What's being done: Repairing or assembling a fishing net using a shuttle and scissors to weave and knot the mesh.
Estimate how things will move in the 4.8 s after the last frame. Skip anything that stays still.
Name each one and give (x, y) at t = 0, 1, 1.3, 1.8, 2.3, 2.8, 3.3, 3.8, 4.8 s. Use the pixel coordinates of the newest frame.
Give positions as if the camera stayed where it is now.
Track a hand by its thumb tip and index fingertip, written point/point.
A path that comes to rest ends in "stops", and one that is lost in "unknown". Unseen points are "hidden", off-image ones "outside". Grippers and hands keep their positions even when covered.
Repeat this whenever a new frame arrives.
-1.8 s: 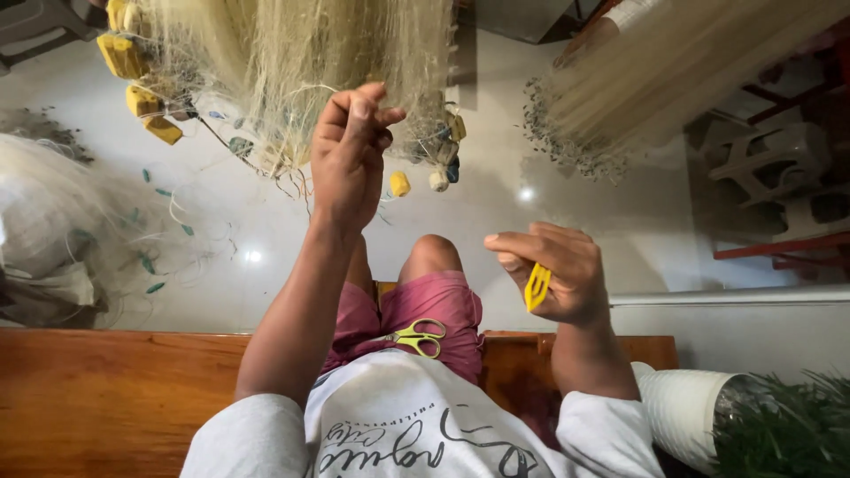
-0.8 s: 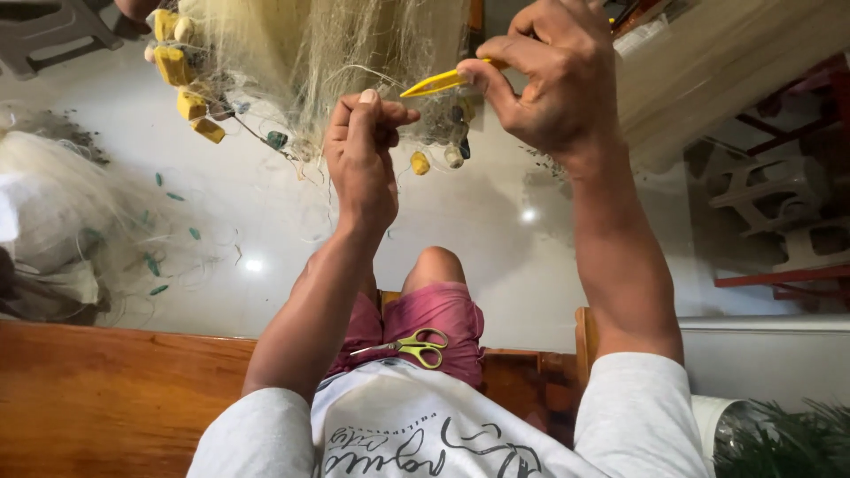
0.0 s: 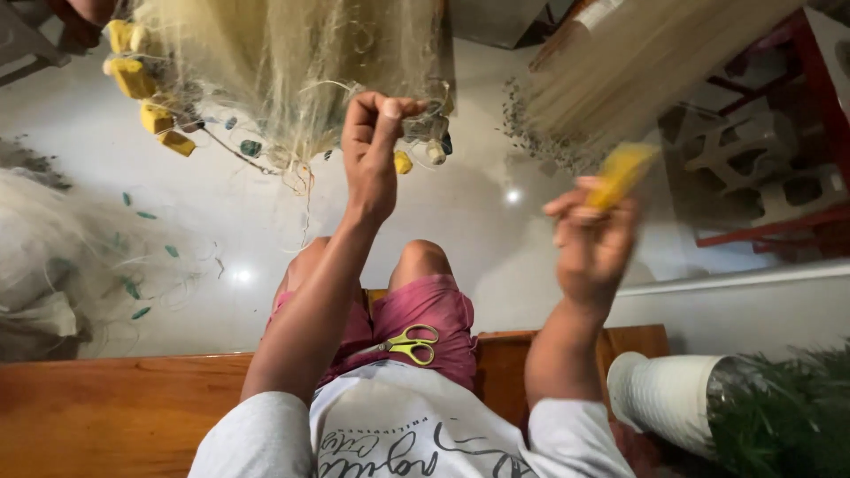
yellow netting shuttle: (618, 179) (614, 257) (390, 184) (338, 139) (342, 124) (362, 142) (358, 169) (356, 169) (339, 152)
green-handled scissors: (397, 345) (397, 345) (397, 345) (397, 345) (406, 343) (528, 223) (491, 117) (484, 118) (494, 177)
pale fishing net with floats: (286, 80) (280, 109) (279, 118) (260, 83) (275, 79) (276, 96) (262, 117) (249, 117) (279, 104)
left hand: (393, 105)/(393, 111) (395, 143)/(393, 136) (422, 229)/(410, 133) (342, 97)/(346, 92) (352, 85)/(353, 81) (366, 102)/(366, 101) (370, 131)/(373, 128) (367, 131)/(370, 127) (347, 107)/(350, 106)
right hand: (587, 210)/(574, 198) (538, 265)/(530, 258) (409, 231)/(400, 217) (445, 297)/(446, 298) (429, 350)/(414, 324) (522, 227)/(542, 194) (536, 119)/(515, 83) (534, 118)/(507, 81) (497, 181)/(502, 146)

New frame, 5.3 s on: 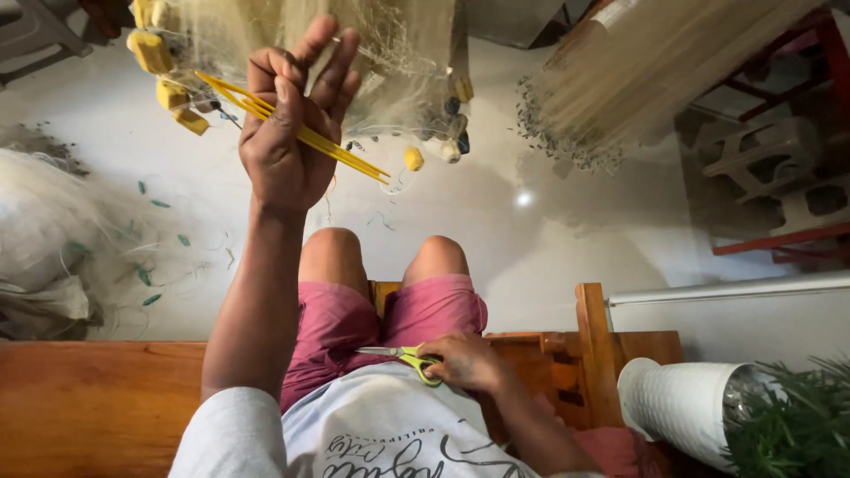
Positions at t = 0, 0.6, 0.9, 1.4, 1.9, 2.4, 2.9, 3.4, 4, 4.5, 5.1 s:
yellow netting shuttle: (295, 129) (304, 146) (322, 157) (433, 241) (443, 208) (428, 201) (447, 169) (493, 132) (460, 143) (440, 142) (442, 144)
pale fishing net with floats: (303, 72) (277, 58) (275, 73) (267, 58) (287, 57) (315, 57) (341, 53) (340, 60) (337, 73) stops
left hand: (292, 85)/(292, 85) (299, 90)/(307, 85) (326, 107)/(325, 82) (467, 236)/(462, 195) (453, 161)/(457, 162) (418, 156)/(422, 155) (433, 116)/(447, 126) (520, 72)/(539, 52) (461, 88)/(471, 95) (435, 91)/(449, 93) (459, 97)/(460, 95)
right hand: (426, 367)/(420, 356) (448, 62)/(369, 60) (510, 176)/(506, 149) (527, 186)/(538, 154) (608, 162)/(594, 148) (587, 163)/(576, 154) (576, 167)/(571, 162) (591, 173)/(587, 171) (577, 173)/(569, 169) (557, 174)/(547, 171) (554, 174)/(544, 171)

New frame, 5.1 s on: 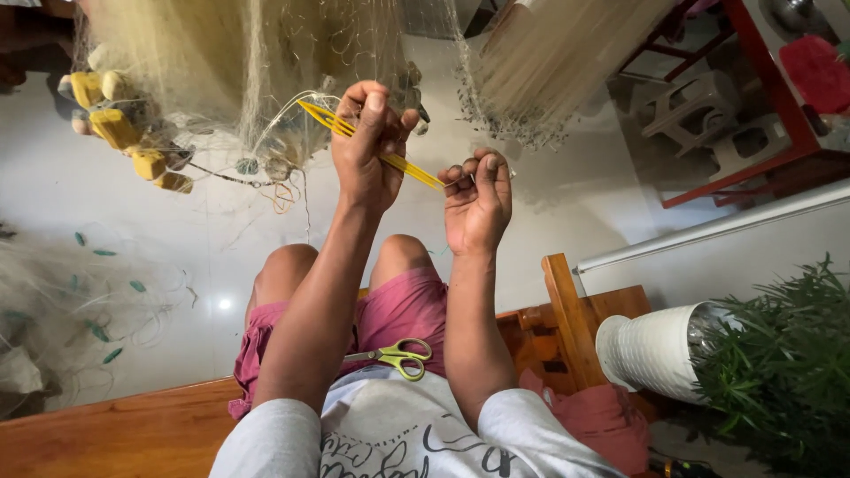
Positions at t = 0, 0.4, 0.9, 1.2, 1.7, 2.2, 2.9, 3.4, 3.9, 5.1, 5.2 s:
yellow netting shuttle: (372, 146) (362, 146) (354, 148) (348, 146) (352, 143) (353, 146) (344, 151) (343, 152) (316, 152) stops
green-handled scissors: (389, 355) (389, 355) (389, 355) (389, 355) (389, 355) (389, 355) (389, 355) (388, 358) (442, 266) (415, 167) (423, 161)
pale fishing net with floats: (246, 90) (229, 89) (195, 83) (181, 81) (180, 80) (194, 81) (226, 92) (210, 104) (188, 110) (205, 106) (207, 107)
left hand: (378, 98)/(381, 96) (356, 99)/(360, 99) (347, 101)/(351, 102) (341, 99)/(343, 100) (344, 93)/(345, 95) (339, 97)/(344, 98) (337, 109)/(335, 111) (361, 118)/(332, 113) (330, 113)/(306, 110) (322, 117)/(303, 118) (314, 116)/(298, 120)
right hand: (488, 159)/(479, 157) (494, 161)/(484, 157) (486, 160)/(476, 157) (479, 160)/(469, 158) (482, 161)/(473, 158) (478, 158)/(470, 157) (427, 197)/(424, 206) (408, 377)/(401, 353) (451, 276)/(433, 248) (460, 196)/(431, 147) (470, 192)/(441, 143)

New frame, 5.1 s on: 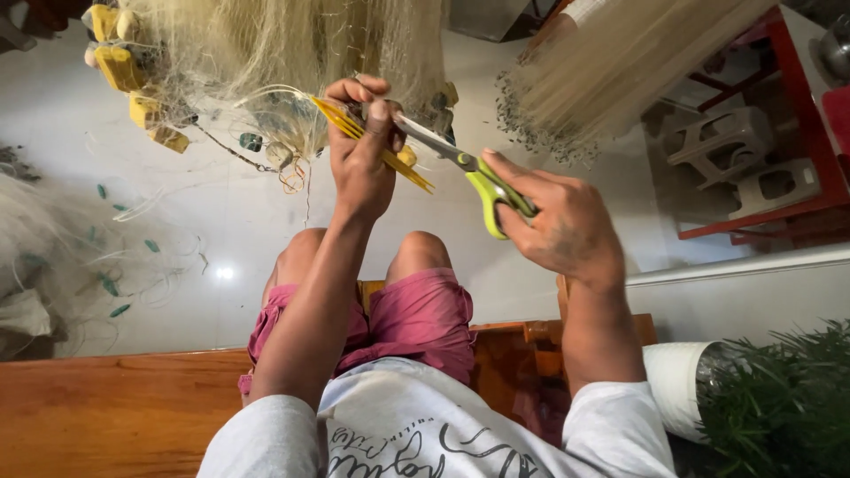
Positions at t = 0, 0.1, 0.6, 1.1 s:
green-handled scissors: (475, 167) (485, 163) (478, 145) (472, 138)
pale fishing net with floats: (272, 77) (272, 79) (257, 78) (232, 79)
right hand: (508, 202)/(488, 149) (518, 199)/(499, 146) (515, 183)/(491, 130) (514, 171)/(482, 121)

